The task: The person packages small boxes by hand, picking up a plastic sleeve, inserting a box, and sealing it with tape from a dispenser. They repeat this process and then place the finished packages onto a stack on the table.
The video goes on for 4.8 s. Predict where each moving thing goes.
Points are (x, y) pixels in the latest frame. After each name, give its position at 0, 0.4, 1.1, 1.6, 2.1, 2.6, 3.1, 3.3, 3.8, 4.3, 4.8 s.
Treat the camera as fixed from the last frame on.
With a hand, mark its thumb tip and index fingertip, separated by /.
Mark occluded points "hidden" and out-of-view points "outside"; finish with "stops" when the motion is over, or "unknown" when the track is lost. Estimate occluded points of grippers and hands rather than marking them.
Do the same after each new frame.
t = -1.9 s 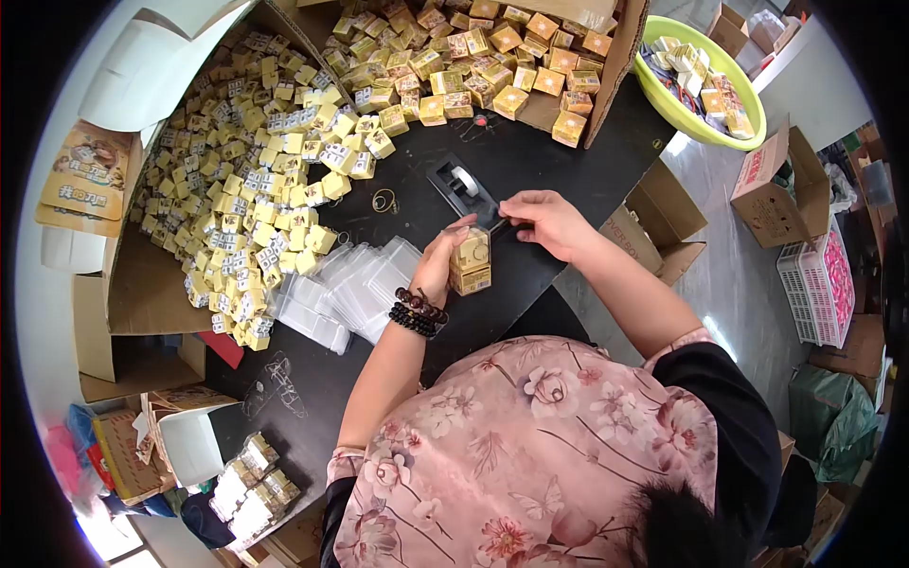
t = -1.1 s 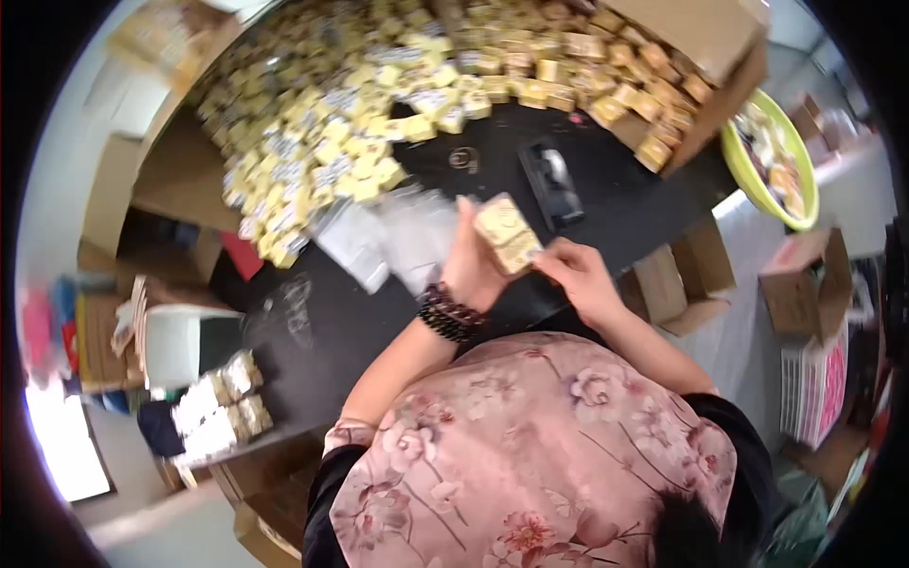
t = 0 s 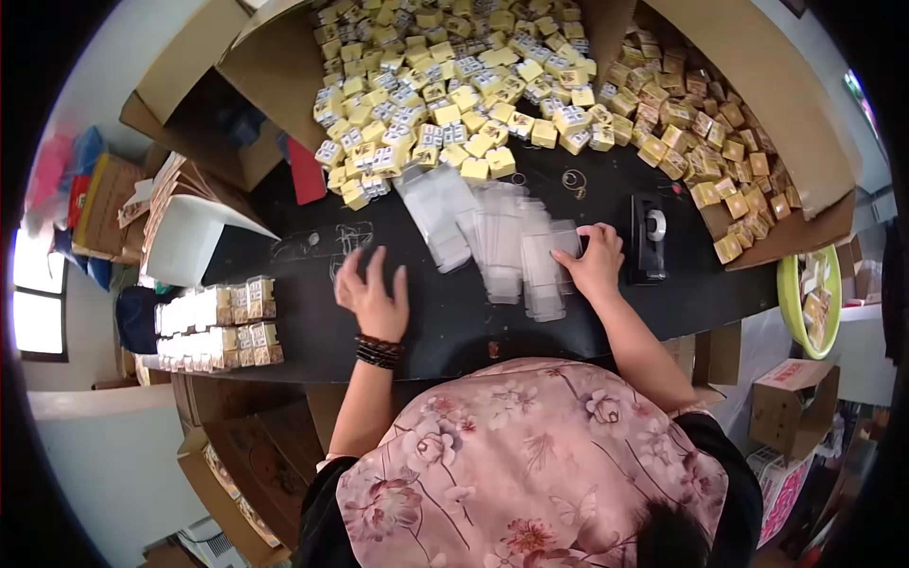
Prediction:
clear plastic sleeve: (557, 258) (563, 264) (582, 331) (576, 291) (561, 246) (567, 273) (561, 272) (565, 278) (590, 255) (565, 320) (581, 317)
small orange box: (704, 195) (704, 195) (704, 195) (654, 227) (558, 303) (607, 245) (598, 267) (590, 269) (574, 268) (561, 307) (579, 301)
left hand: (400, 271)/(381, 249) (556, 283)/(551, 250) (557, 359)/(560, 352) (567, 301)/(563, 251) (571, 316)/(546, 242) (546, 301)/(553, 261) (538, 299)/(549, 264) (543, 302)/(557, 272) (553, 314)/(566, 295) (556, 315)/(563, 275) (577, 314)/(581, 258)
right hand: (558, 255)/(583, 233) (581, 271)/(586, 264) (612, 298)/(611, 271) (654, 259)/(671, 206) (575, 324)/(578, 285) (605, 271)/(622, 225) (600, 284)/(607, 245) (597, 289)/(603, 250) (601, 281)/(601, 249) (581, 313)/(580, 293) (597, 295)/(594, 285)

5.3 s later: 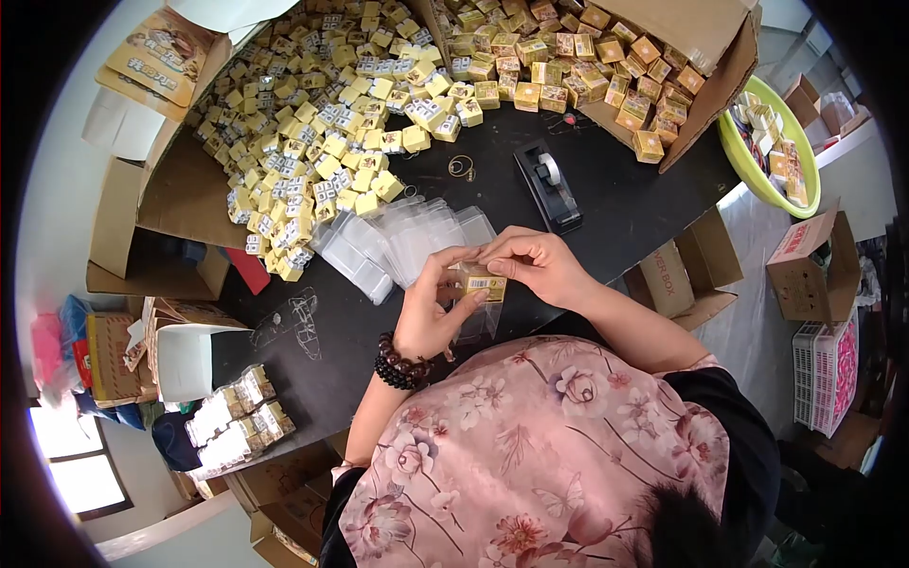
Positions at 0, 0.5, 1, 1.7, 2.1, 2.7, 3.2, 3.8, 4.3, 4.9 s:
clear plastic sleeve: (481, 301) (541, 267) (546, 259) (484, 281) (430, 357) (409, 270) (413, 262) (416, 290) (417, 285) (427, 301)
small orange box: (484, 287) (550, 253) (550, 244) (480, 266) (405, 381) (409, 289) (414, 283) (414, 311) (416, 293) (424, 315)
small yellow and white box: (469, 112) (469, 112) (469, 112) (469, 112) (462, 109) (447, 218) (412, 253) (420, 283) (450, 257) (432, 291)
left hand: (481, 295)/(468, 252) (547, 253)/(554, 218) (547, 248)/(548, 221) (486, 281)/(470, 260) (402, 401)/(416, 360) (435, 293)/(388, 254) (433, 289)/(380, 245) (432, 319)/(407, 260) (433, 303)/(400, 260) (445, 323)/(421, 264)
right hand: (492, 266)/(482, 265) (575, 208)/(574, 207) (584, 232)/(580, 236) (487, 272)/(514, 270) (472, 120)/(458, 94) (451, 196)/(441, 202) (420, 272)/(421, 219) (447, 277)/(437, 270) (453, 229)/(454, 235) (448, 285)/(445, 281)

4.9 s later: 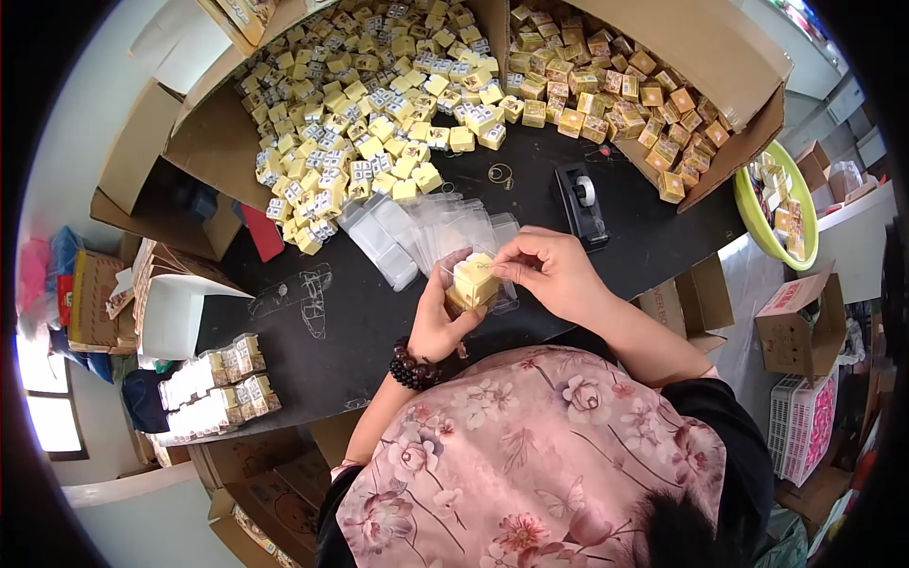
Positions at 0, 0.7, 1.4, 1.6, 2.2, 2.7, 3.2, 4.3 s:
clear plastic sleeve: (472, 287) (487, 315) (514, 303) (529, 303) (578, 260) (588, 246) (580, 258) (536, 252)
small orange box: (463, 301) (494, 333) (515, 323) (531, 322) (576, 273) (588, 258) (581, 274) (547, 268)
small yellow and white box: (476, 278) (483, 305) (514, 293) (530, 293) (579, 252) (587, 242) (581, 249) (531, 240)
left hand: (483, 312)/(468, 252) (458, 277)/(498, 269) (517, 309)/(515, 269) (513, 276)/(532, 267) (577, 233)/(583, 230) (583, 254)/(583, 219) (574, 230)/(582, 225) (493, 220)/(543, 229)
right hand: (499, 273)/(496, 269) (495, 298)/(486, 283) (524, 280)/(513, 277) (540, 287)/(524, 281) (614, 234)/(611, 237) (603, 256)/(599, 261) (604, 242)/(616, 234) (559, 274)/(563, 285)

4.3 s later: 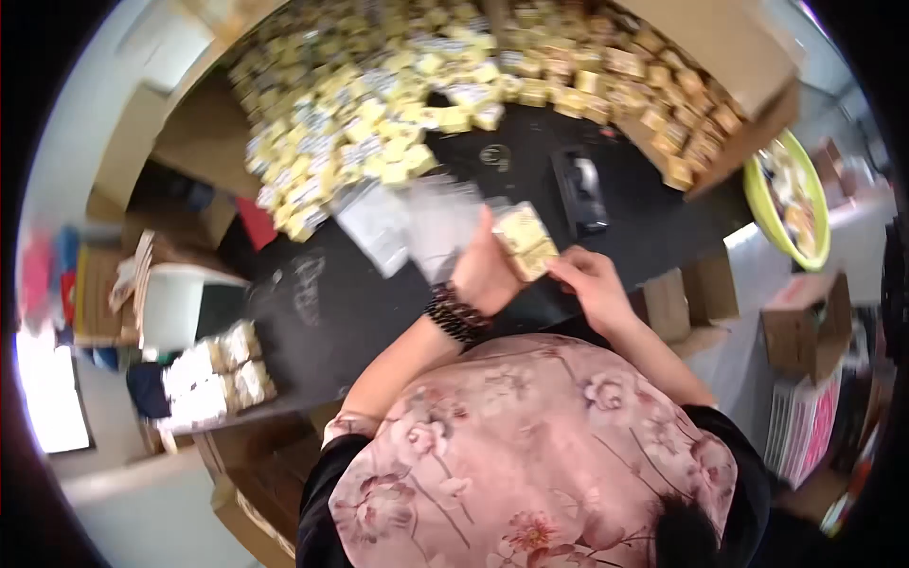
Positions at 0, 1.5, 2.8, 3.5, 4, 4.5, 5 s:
clear plastic sleeve: (524, 241) (268, 373) stops
small orange box: (534, 260) (271, 381) stops
small yellow and white box: (518, 229) (264, 367) stops
clear plastic sleeve: hidden (498, 232) (524, 307) (505, 266) (459, 256) (435, 257) (463, 257)
small orange box: (677, 173) (677, 173) (677, 173) (633, 176) (511, 245) (474, 246) (471, 244)
left hand: (480, 206)/(535, 215) (484, 247)/(452, 207) (496, 320)/(494, 312) (477, 292)/(479, 263) (443, 286)/(435, 248) (437, 287)/(435, 254) (438, 333)/(448, 313)
right hand: (550, 264)/(555, 276) (496, 226)/(516, 187) (510, 311)/(481, 294) (639, 181)/(635, 157) (516, 251)/(506, 223) (486, 257)/(486, 227) (484, 251)/(499, 210)

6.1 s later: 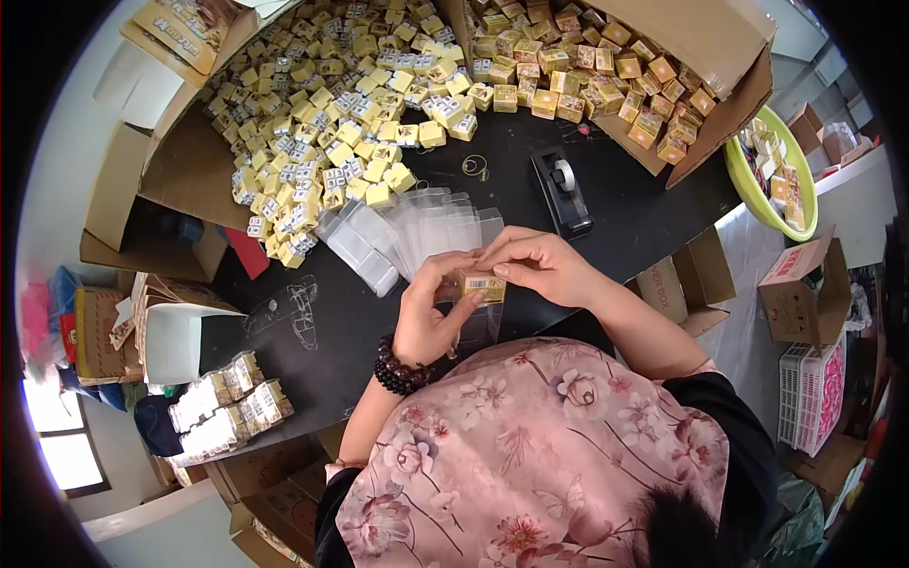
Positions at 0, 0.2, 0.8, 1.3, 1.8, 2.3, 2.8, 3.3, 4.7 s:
clear plastic sleeve: (480, 302) (504, 296) (552, 271) (553, 255) (458, 269) (391, 347) (430, 271) (441, 298) (498, 313)
small orange box: (484, 287) (514, 275) (567, 253) (565, 246) (439, 254) (372, 368) (390, 281) (429, 319) (506, 333)
small yellow and white box: (446, 111) (446, 111) (446, 111) (446, 111) (446, 111) (443, 111) (440, 265) (443, 291) (493, 300)
left hand: (480, 294)/(468, 262) (504, 282)/(503, 260) (559, 256)/(571, 207) (554, 262)/(562, 244) (453, 270)/(433, 249) (377, 395)/(395, 353) (417, 294)/(399, 249) (464, 318)/(432, 259) (489, 308)/(503, 273)
right hand: (498, 273)/(483, 271) (543, 249)/(531, 234) (591, 231)/(588, 235) (574, 247)/(570, 254) (456, 264)/(479, 258) (445, 121)/(428, 101) (447, 257)/(447, 266) (472, 295)/(466, 279) (504, 297)/(504, 281)

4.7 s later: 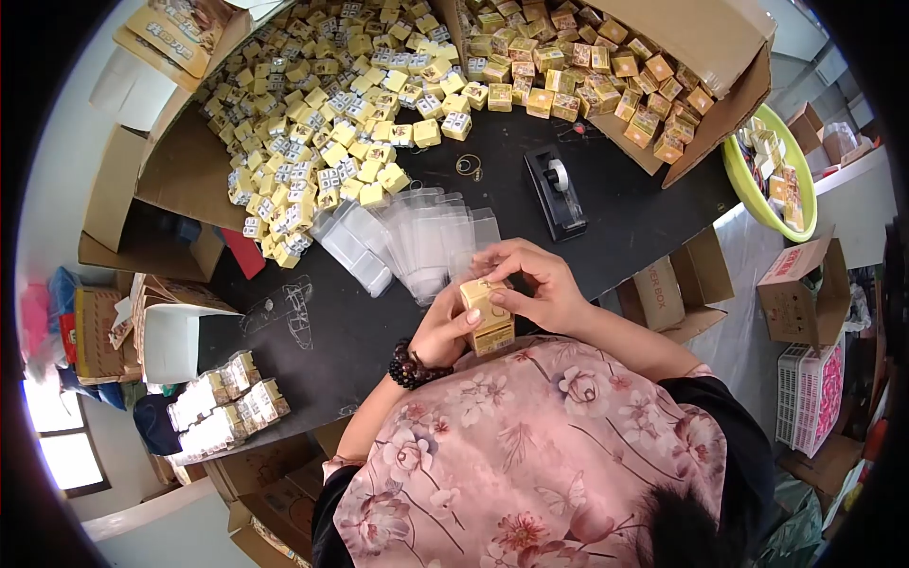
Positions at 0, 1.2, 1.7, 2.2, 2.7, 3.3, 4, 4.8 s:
clear plastic sleeve: (487, 315) (544, 255) (547, 252) (515, 260) (297, 364) (245, 362) (253, 359) (253, 359)
small orange box: (493, 337) (537, 272) (541, 269) (514, 272) (306, 370) (249, 369) (258, 366) (258, 366)
small yellow and white box: (483, 302) (548, 247) (550, 244) (515, 255) (293, 361) (241, 353) (249, 352) (249, 352)
clear plastic sleeve: hidden hidden hidden hidden hidden (475, 252) (472, 275) (503, 298)
left hand: (478, 311)/(494, 275) (544, 225)/(558, 216) (549, 221)/(563, 219) (523, 263)/(524, 232) (309, 362)/(278, 360) (252, 346)/(226, 348) (468, 286)/(444, 237) (501, 338)/(505, 325)
right hand: (493, 299)/(494, 283) (579, 220)/(577, 217) (580, 234)/(580, 237) (541, 264)/(541, 276) (459, 250)/(466, 209) (465, 228)/(476, 209) (471, 248)/(477, 246) (519, 323)/(499, 278)

